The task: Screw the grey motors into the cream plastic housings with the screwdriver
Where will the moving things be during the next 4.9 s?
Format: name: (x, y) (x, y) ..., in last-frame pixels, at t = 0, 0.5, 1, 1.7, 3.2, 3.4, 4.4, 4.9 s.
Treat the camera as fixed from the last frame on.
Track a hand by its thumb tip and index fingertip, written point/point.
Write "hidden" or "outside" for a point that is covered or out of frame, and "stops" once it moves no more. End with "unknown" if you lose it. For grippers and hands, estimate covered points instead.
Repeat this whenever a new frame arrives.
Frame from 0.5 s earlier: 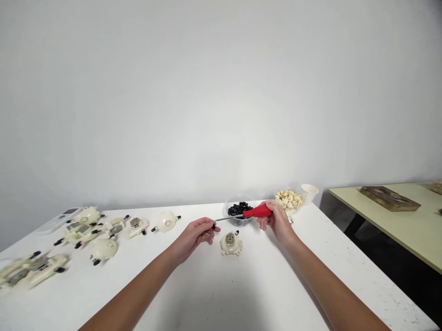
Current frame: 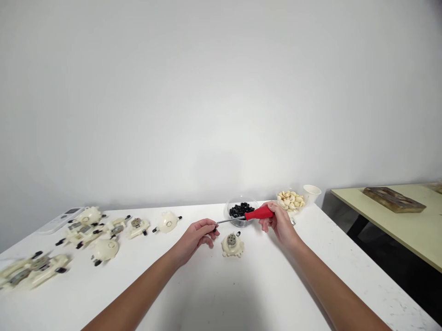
right hand: (267, 204)/(263, 209) (269, 205)/(263, 209) (269, 205)/(263, 210) (266, 205)/(264, 211) (267, 205)/(266, 216) (266, 205)/(271, 219) (267, 206)/(265, 214) (265, 206)/(265, 215)

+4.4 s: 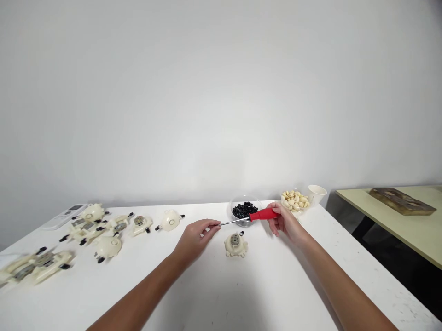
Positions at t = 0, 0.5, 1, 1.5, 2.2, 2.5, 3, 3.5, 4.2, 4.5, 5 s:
right hand: (271, 205)/(269, 213) (269, 206)/(269, 215) (269, 208)/(273, 220) (271, 205)/(277, 224) (270, 206)/(273, 219) (269, 206)/(271, 218) (268, 206)/(272, 219) (270, 205)/(272, 217) (269, 206)/(270, 217) (271, 205)/(271, 216) (269, 206)/(267, 215)

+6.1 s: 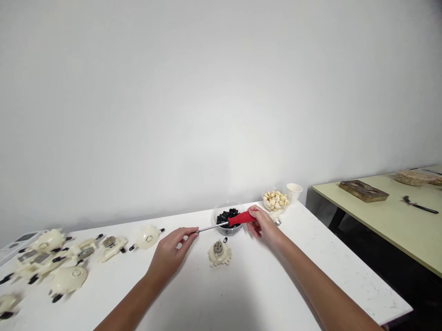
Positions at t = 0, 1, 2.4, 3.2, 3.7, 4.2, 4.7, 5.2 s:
red-handled screwdriver: (235, 220) (236, 222) (230, 231) (223, 239) (223, 239) (222, 240) (222, 239) (223, 237)
cream plastic housing with grey motor: (220, 253) (220, 253) (220, 253) (221, 255) (221, 256) (222, 256) (222, 257) (210, 260)
small black cap: hidden hidden (210, 262) (211, 263) (209, 259) (211, 259) (208, 259) (200, 253)
left hand: (196, 236)/(198, 233) (196, 238)/(199, 233) (210, 256)/(212, 260) (210, 258)/(211, 262) (206, 262)/(213, 259) (209, 262)/(212, 260) (211, 262)/(211, 262) (198, 259)/(207, 256)
right hand: (250, 210)/(251, 219) (249, 212)/(251, 218) (230, 245)/(231, 243) (223, 255)/(223, 245) (223, 254)/(223, 245) (223, 253)/(224, 244) (222, 250)/(224, 246) (221, 250)/(224, 242)

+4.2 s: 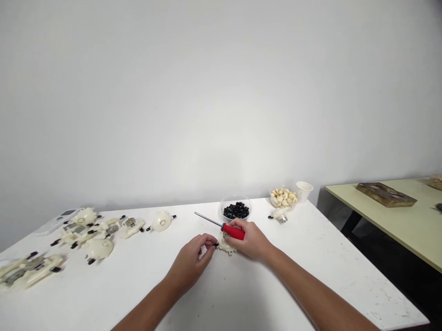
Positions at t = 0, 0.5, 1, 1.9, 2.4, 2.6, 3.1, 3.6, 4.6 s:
red-handled screwdriver: (227, 229) (227, 228) (228, 226) (239, 210) (240, 221) (242, 219) (245, 212) (241, 214) (241, 214)
cream plastic housing with grey motor: (227, 244) (226, 244) (215, 245) (202, 234) (204, 234) stops
small black cap: (216, 245) (213, 244) (206, 237) (196, 222) (197, 222) stops
left hand: (214, 246)/(217, 245) (215, 246)/(216, 247) (204, 242)/(212, 241) (195, 224)/(202, 222) (197, 224)/(203, 222) (197, 224)/(203, 224) (198, 225)/(205, 221) stops
right hand: (227, 241)/(229, 233) (226, 238)/(229, 234) (226, 237)/(229, 230) (249, 213)/(248, 212) (251, 219)/(249, 219) (253, 217)/(250, 217) (257, 204)/(252, 206) (255, 204)/(247, 208) (255, 205)/(246, 209)

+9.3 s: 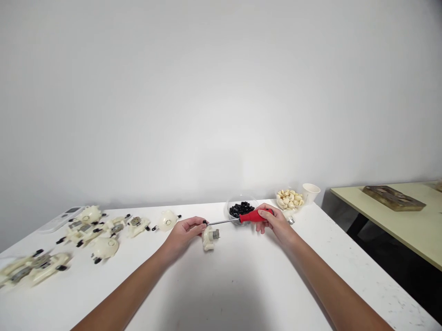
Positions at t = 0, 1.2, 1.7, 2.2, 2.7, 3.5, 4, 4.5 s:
red-handled screwdriver: (246, 218) (246, 217) (246, 217) (246, 219) (247, 219) (241, 220) (236, 224) (240, 229)
cream plastic housing with grey motor: (209, 237) (210, 238) (209, 237) (210, 237) (210, 239) (203, 230) (199, 231) (198, 230)
left hand: (206, 225)/(207, 226) (208, 226)/(208, 229) (207, 225)/(207, 228) (208, 226)/(207, 229) (207, 227)/(207, 229) (206, 238)/(209, 229) (201, 236)/(206, 227) (203, 236)/(206, 229)
right hand: (258, 211)/(257, 216) (260, 211)/(262, 215) (260, 209)/(266, 217) (259, 210)/(266, 219) (260, 212)/(263, 218) (249, 224)/(252, 217) (244, 227)/(250, 226) (248, 218)/(257, 239)

